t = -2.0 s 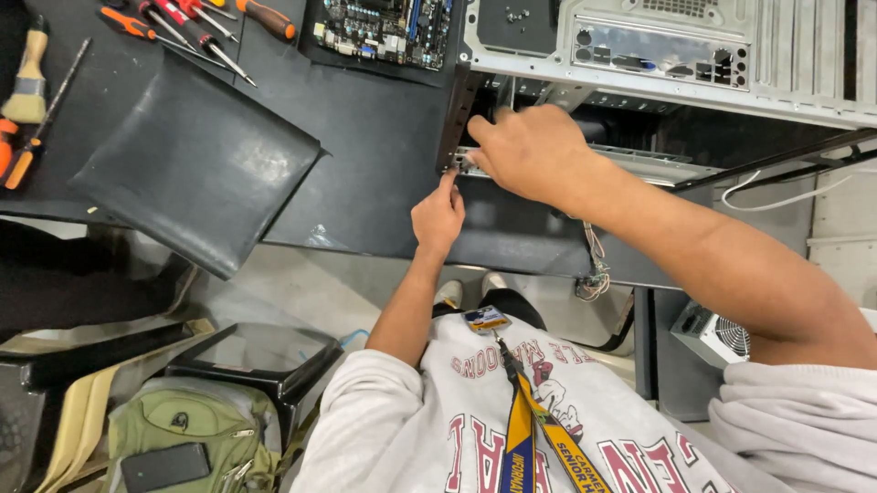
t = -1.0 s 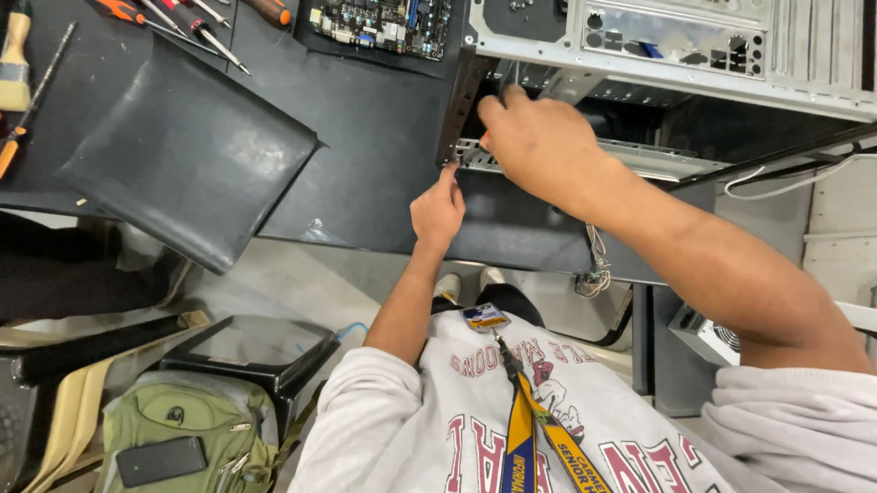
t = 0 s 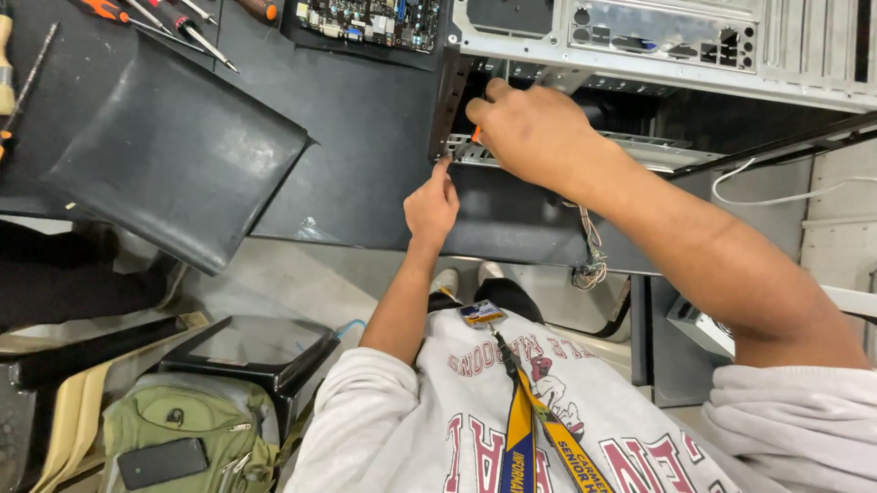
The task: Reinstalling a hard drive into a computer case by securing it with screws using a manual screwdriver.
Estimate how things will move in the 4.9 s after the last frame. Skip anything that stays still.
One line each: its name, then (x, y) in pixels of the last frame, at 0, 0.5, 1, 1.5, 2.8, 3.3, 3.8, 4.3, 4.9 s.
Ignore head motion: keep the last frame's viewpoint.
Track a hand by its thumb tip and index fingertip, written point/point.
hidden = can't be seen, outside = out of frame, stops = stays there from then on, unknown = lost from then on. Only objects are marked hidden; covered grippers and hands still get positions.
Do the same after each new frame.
orange and black screwdriver: (477, 134) (510, 138) (552, 143) (751, 194) (773, 191) (779, 196) (743, 170) (664, 154) (639, 148)
small metal screw: hidden hidden hidden (501, 214) (557, 210) (562, 210) hidden hidden hidden
left hand: (444, 183)/(449, 158) (445, 180)/(449, 158) (441, 194)/(439, 177) (507, 192)/(519, 192) (553, 202)/(566, 224) (563, 204)/(569, 227) (533, 193)/(528, 169) (525, 185)/(528, 182) (526, 185)/(529, 180)
right hand: (488, 131)/(489, 121) (487, 143)/(473, 141) (566, 158)/(587, 105) (792, 182)/(840, 160) (842, 181)/(871, 160) (826, 202)/(874, 168) (765, 175)/(810, 140) (673, 163)/(696, 125) (646, 162)/(661, 124)

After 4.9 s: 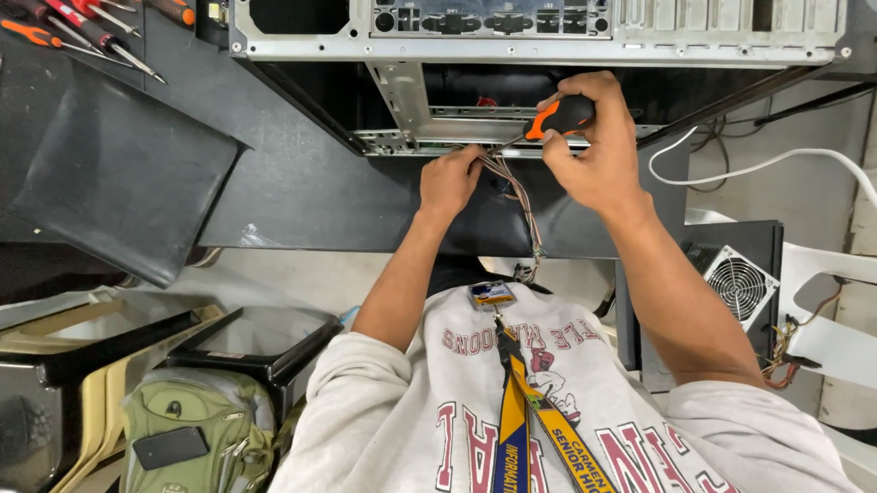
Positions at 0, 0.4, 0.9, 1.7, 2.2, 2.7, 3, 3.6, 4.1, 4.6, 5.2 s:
orange and black screwdriver: (545, 120) (539, 125) (524, 125) (520, 125) (518, 138) (512, 135) hidden hidden hidden hidden hidden
right hand: (557, 135)/(562, 89) (545, 139)/(551, 97) (524, 138)/(531, 106) (517, 138)/(537, 99) (547, 139)/(502, 104) (537, 137)/(498, 105) (519, 136)/(505, 114) (520, 141)/(492, 124) (490, 146)/(511, 117) (493, 142)/(488, 125) (506, 142)/(483, 129)

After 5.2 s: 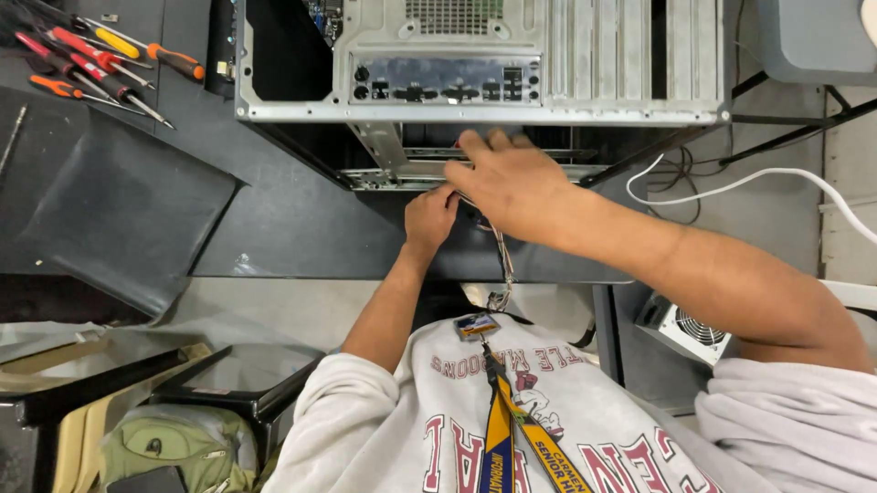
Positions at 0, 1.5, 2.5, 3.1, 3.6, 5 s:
right hand: (479, 181)/(458, 171) (474, 178)/(475, 158) (483, 164)/(483, 146) (478, 169)/(479, 153) (468, 156)/(501, 162) (470, 182)/(475, 152)

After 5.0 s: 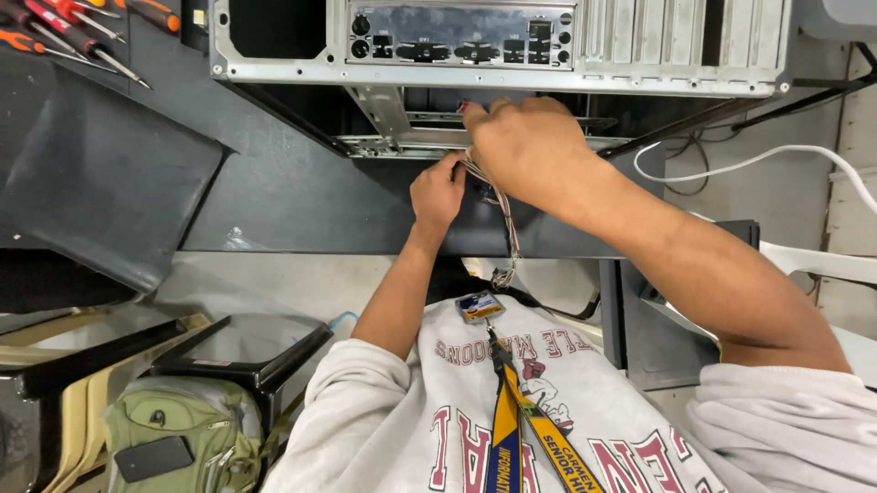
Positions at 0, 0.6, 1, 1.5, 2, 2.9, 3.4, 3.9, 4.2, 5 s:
orange and black screwdriver: hidden (671, 262) (680, 169) (654, 198) (639, 224) (614, 268) (605, 220) (617, 219) (615, 217) (682, 221)
open metal computer case: (493, 71) (493, 71) (486, 109) (499, 149) (427, 293) (502, 144) (495, 49) (496, 76) stops
left hand: (460, 166)/(465, 156) (444, 177)/(449, 166) (444, 206)/(441, 177) (422, 253)/(412, 240) (381, 320)/(359, 301) (369, 219)/(350, 208) (352, 149)/(326, 141) (424, 194)/(426, 191) (472, 172)/(473, 193) (500, 183)/(492, 224)
right hand: (476, 151)/(482, 117) (651, 236)/(673, 220) (687, 126)/(679, 105) (637, 170)/(632, 151) (482, 342)/(479, 305) (596, 207)/(639, 181) (594, 154)/(624, 133) (628, 204)/(671, 184) (604, 214)/(627, 195) (727, 207)/(787, 205)

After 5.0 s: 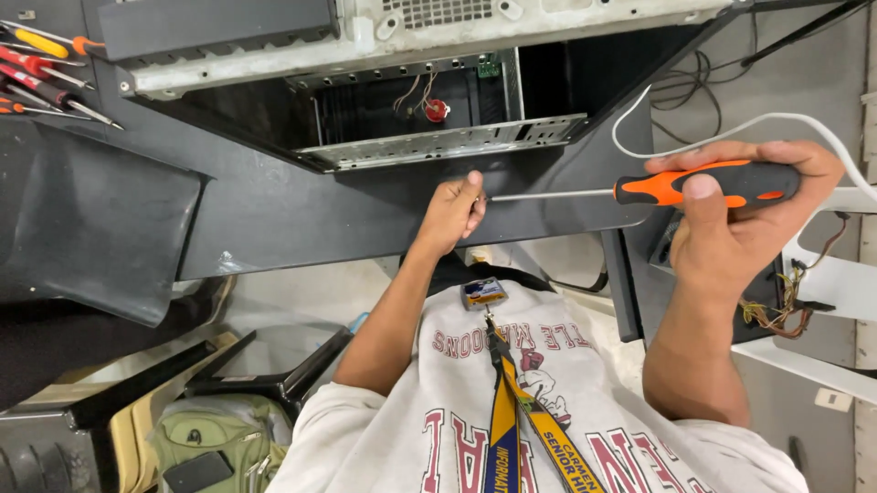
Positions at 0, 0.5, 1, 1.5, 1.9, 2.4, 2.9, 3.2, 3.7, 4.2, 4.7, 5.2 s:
orange and black screwdriver: (655, 189) (659, 189) (669, 170) (628, 128) (617, 126) (609, 129) (609, 122) (591, 137) (580, 134) (581, 138) (573, 137) (581, 144)
small metal screw: (486, 199) (488, 200) (520, 176) hidden hidden hidden hidden hidden hidden hidden hidden hidden
left hand: (478, 171)/(478, 214) (487, 173)/(482, 215) (469, 149)/(496, 193) (508, 149)/(518, 163) (506, 151)/(518, 162) (506, 151)/(518, 163) (505, 150)/(517, 164) (504, 150)/(516, 162) (505, 151)/(517, 162) (504, 151)/(516, 161) (505, 148)/(516, 166) (506, 151)/(510, 175)
right hand: (701, 168)/(766, 157) (709, 173)/(777, 156) (694, 155)/(775, 135) (625, 118)/(664, 97) (620, 114)/(655, 94) (608, 118)/(642, 99) (590, 135)/(634, 113) (594, 111)/(631, 128) (587, 130)/(611, 120) (594, 130)/(597, 119) (607, 145)/(589, 136) (594, 170)/(585, 127)

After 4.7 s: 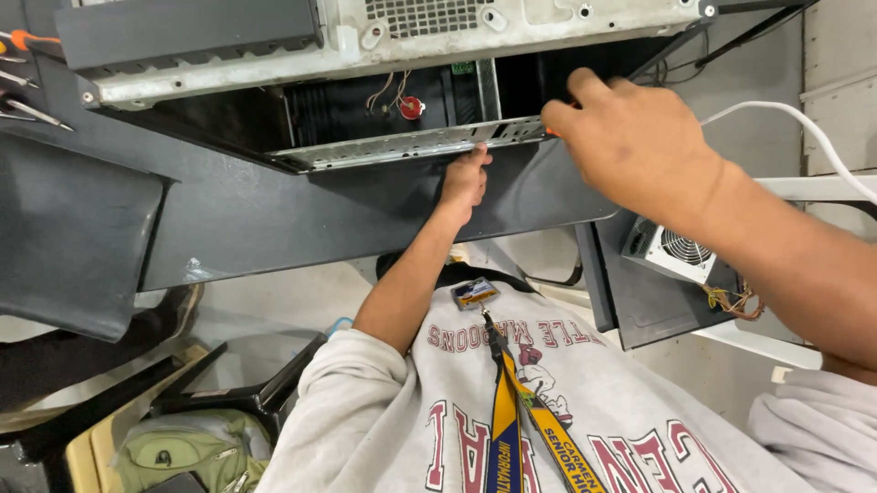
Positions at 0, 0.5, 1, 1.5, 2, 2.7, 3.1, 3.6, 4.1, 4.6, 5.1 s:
orange and black screwdriver: (551, 130) (558, 137) (559, 127) (562, 125) (556, 128) (564, 136) (564, 130) (563, 137) (567, 136) (566, 121) (572, 118)
right hand: (583, 137)/(566, 129) (571, 162)/(562, 120) (556, 152)/(573, 101) (559, 131)/(587, 104) (555, 120)/(594, 118) (605, 145)/(565, 121) (562, 128)/(597, 120) (583, 147)/(571, 122) (574, 163)/(574, 113) (568, 128)/(582, 104) (567, 130)/(597, 103)

